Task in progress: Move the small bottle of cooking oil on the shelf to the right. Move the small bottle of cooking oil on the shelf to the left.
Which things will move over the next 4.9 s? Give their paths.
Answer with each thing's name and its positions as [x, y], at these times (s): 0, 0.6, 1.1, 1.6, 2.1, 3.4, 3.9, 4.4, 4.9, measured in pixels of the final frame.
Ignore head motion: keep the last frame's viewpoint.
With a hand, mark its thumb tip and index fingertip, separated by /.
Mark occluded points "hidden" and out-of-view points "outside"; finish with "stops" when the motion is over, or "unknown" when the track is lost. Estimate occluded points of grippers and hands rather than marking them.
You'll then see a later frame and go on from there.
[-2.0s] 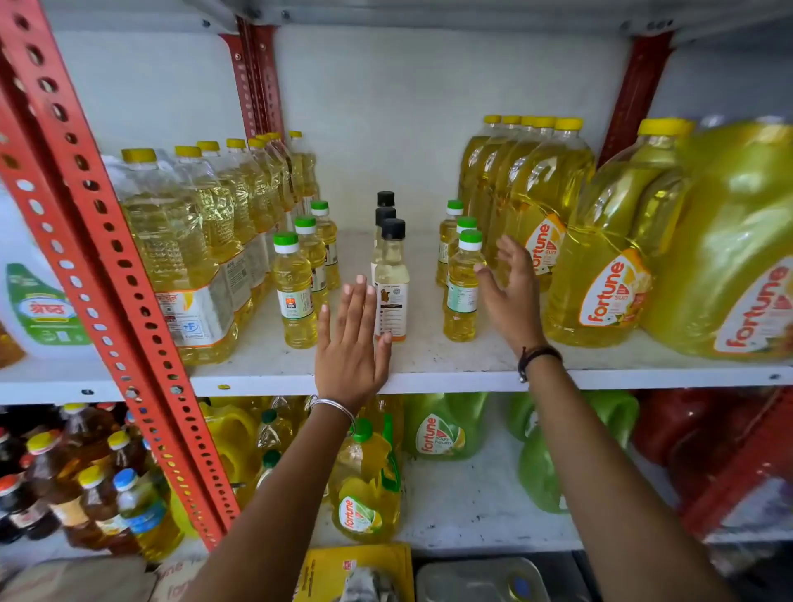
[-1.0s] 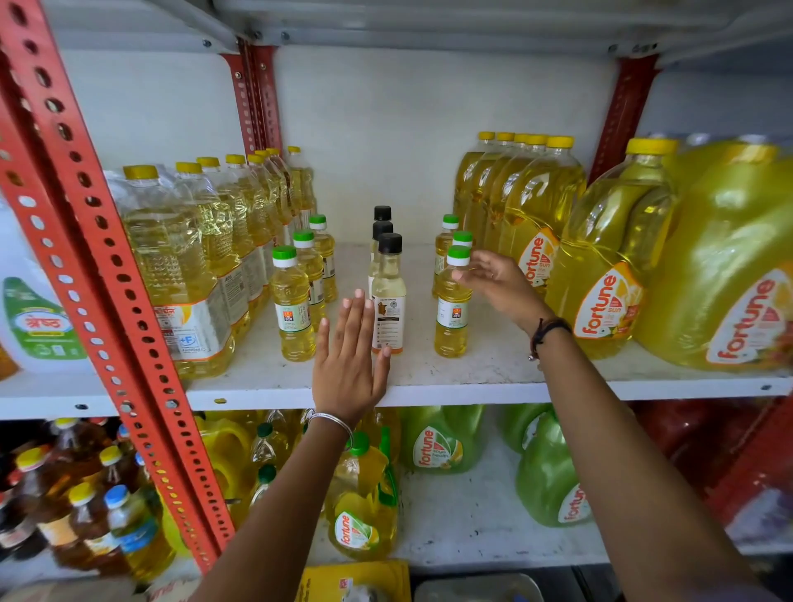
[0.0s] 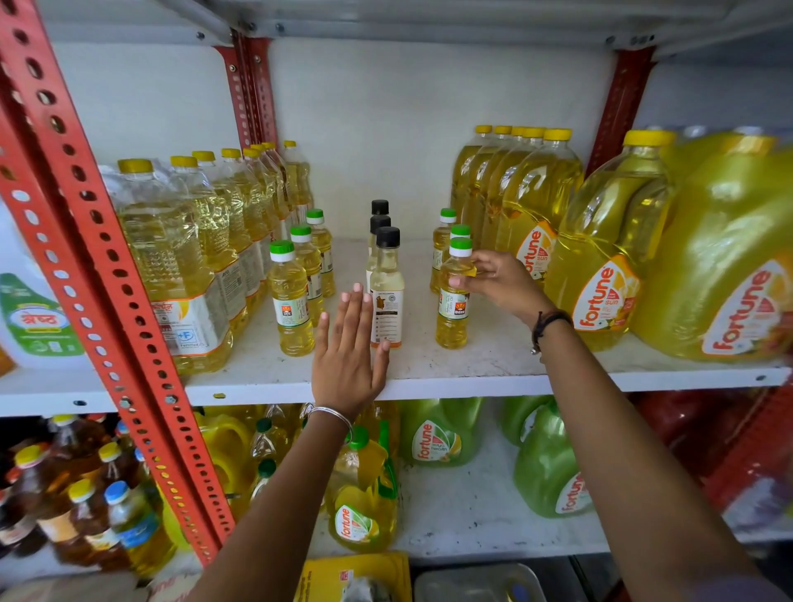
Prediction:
small green-capped oil bottle: [455, 298] [459, 298] [459, 297] [464, 304] [473, 318] stops
left hand: [382, 338]/[363, 290] [381, 337]/[363, 290] [381, 337]/[360, 290] [379, 337]/[359, 291] [378, 336]/[359, 292] [355, 344]/[338, 297] [356, 343]/[339, 297] [338, 348]/[326, 302] [339, 350]/[326, 303]
right hand: [449, 280]/[452, 260] [452, 279]/[456, 257] [431, 317]/[473, 299] [444, 336]/[471, 322] [450, 352]/[478, 337] [362, 306]/[403, 292] [361, 324]/[398, 306] [374, 274]/[405, 261] [377, 262]/[391, 257]

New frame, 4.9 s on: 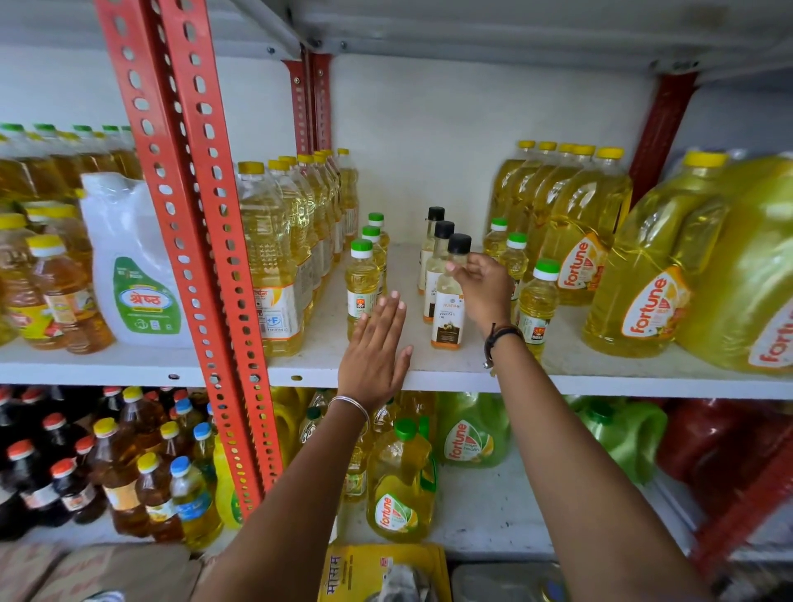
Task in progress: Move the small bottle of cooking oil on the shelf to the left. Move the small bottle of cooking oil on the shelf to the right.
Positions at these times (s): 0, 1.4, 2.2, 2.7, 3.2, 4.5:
small black-capped oil bottle: [451, 298] [455, 314] stops
left hand: [408, 342]/[397, 298] [398, 341]/[381, 301] [350, 339]/[335, 299] stops
right hand: [447, 263]/[456, 259] [452, 280]/[460, 269] [395, 298]/[407, 282] [348, 314]/[360, 295] [352, 313]/[379, 302] [365, 264]/[377, 255]

